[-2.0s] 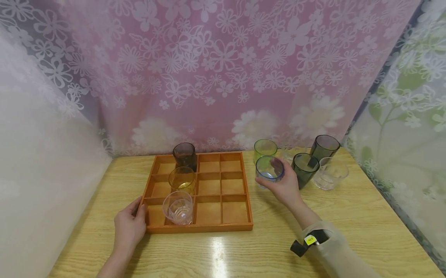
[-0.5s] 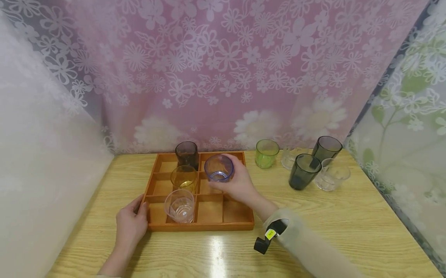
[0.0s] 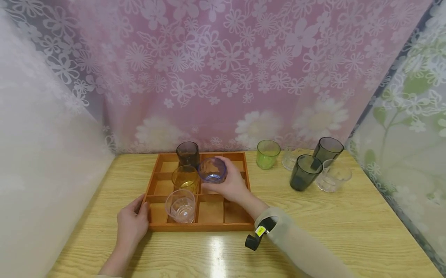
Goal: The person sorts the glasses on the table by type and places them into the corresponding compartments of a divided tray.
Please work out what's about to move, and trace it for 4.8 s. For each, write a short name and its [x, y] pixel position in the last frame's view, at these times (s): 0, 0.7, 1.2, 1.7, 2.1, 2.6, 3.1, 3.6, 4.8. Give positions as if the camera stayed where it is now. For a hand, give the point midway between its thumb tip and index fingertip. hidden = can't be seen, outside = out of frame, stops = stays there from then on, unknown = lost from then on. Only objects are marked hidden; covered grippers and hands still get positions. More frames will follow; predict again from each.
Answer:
right hand: [213, 171] [213, 177] [213, 177] [219, 175] [231, 175] [255, 170] [279, 165] [306, 158] [311, 163]

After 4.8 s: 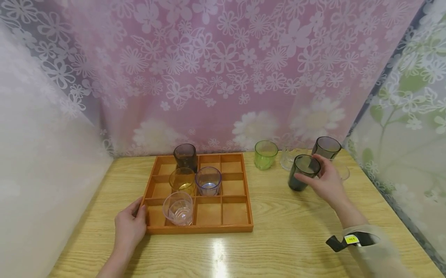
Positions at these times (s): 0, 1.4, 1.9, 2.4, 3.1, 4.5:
tall dark gray glass: [303, 171] [297, 162] [275, 153] [252, 148] [224, 146] [209, 153]
right hand: [309, 163] [296, 158] [274, 149] [252, 145] [224, 142] [209, 153]

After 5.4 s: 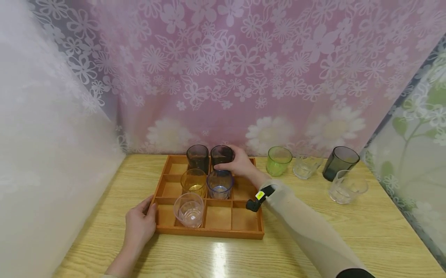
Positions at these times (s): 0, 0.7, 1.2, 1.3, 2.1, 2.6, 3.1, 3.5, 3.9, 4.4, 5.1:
right hand: [222, 157] [233, 151] [250, 153] [254, 154] [300, 158] [325, 162] [347, 164] [359, 168] [361, 177] [353, 180] [351, 180]

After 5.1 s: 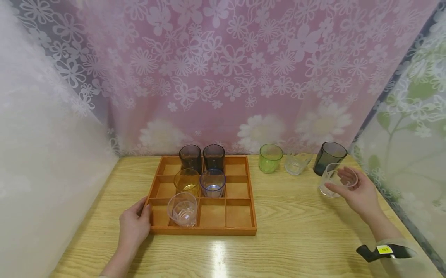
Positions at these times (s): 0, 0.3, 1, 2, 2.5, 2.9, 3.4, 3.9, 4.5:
clear faceted glass: [338, 180] [333, 180] [310, 183] [276, 188] [253, 190] [236, 195] [220, 200] [213, 205] [212, 208]
right hand: [340, 174] [332, 176] [308, 178] [275, 185] [253, 189] [236, 194] [220, 200] [213, 205] [212, 208]

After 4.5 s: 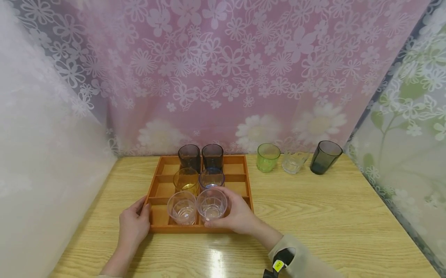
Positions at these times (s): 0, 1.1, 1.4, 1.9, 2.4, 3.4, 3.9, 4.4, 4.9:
right hand: [212, 207] [216, 207] [220, 205] [241, 197] [257, 188] [274, 177] [276, 170] [275, 163] [270, 157]

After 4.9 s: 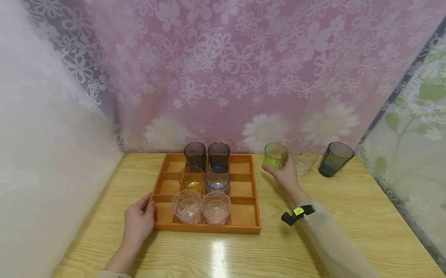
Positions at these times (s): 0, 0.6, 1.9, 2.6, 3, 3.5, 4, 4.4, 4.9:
green glass: [275, 157] [273, 157] [261, 165] [247, 175] [245, 177] [244, 180] stops
right hand: [278, 157] [275, 152] [259, 162] [246, 170] [245, 174] [245, 177] [245, 178] [246, 179] [252, 178]

